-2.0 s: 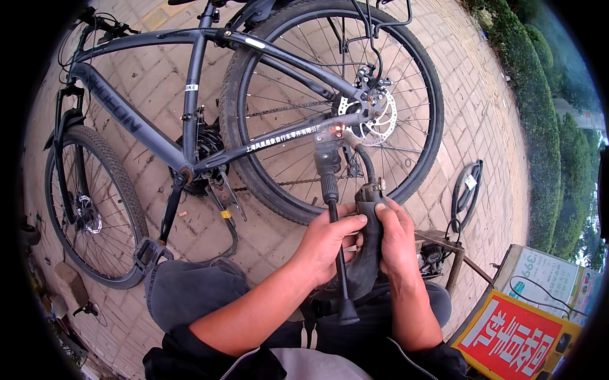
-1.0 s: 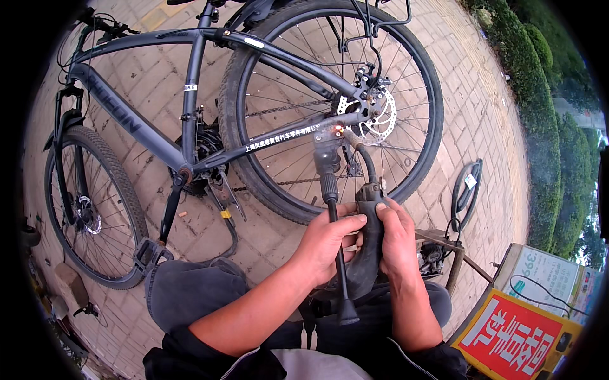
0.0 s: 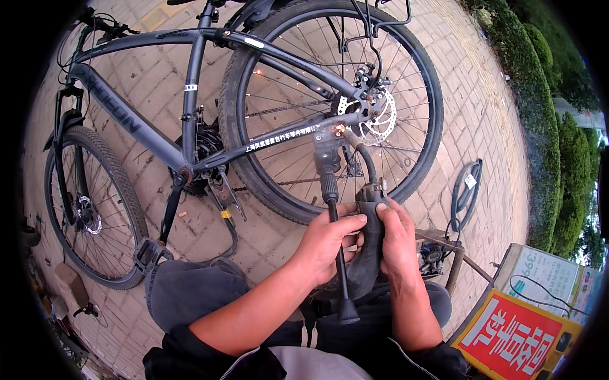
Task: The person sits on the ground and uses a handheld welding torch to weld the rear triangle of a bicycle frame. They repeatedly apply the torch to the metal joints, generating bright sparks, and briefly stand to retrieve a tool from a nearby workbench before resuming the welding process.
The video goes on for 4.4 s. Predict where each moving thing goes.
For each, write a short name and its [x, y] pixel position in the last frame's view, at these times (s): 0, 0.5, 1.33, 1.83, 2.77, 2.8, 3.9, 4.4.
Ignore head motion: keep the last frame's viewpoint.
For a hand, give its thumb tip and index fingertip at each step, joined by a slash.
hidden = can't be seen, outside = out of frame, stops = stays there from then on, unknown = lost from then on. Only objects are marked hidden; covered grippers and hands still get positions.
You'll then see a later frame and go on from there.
black welding torch: [370, 214] [370, 213] [371, 213] [371, 213] [365, 222] [364, 222] [378, 231] [374, 225]
left hand: [364, 218]/[367, 211] [363, 218]/[366, 211] [364, 217]/[367, 210] [364, 217]/[367, 210] [361, 210]/[363, 216] [361, 210]/[363, 216] [382, 214]/[363, 202] [384, 205]/[359, 186]
right hand: [382, 205]/[371, 196] [381, 203]/[369, 195] [381, 203]/[369, 196] [382, 204]/[370, 197] [373, 211]/[362, 203] [372, 210]/[361, 203] [392, 217]/[361, 228] [392, 221]/[363, 241]

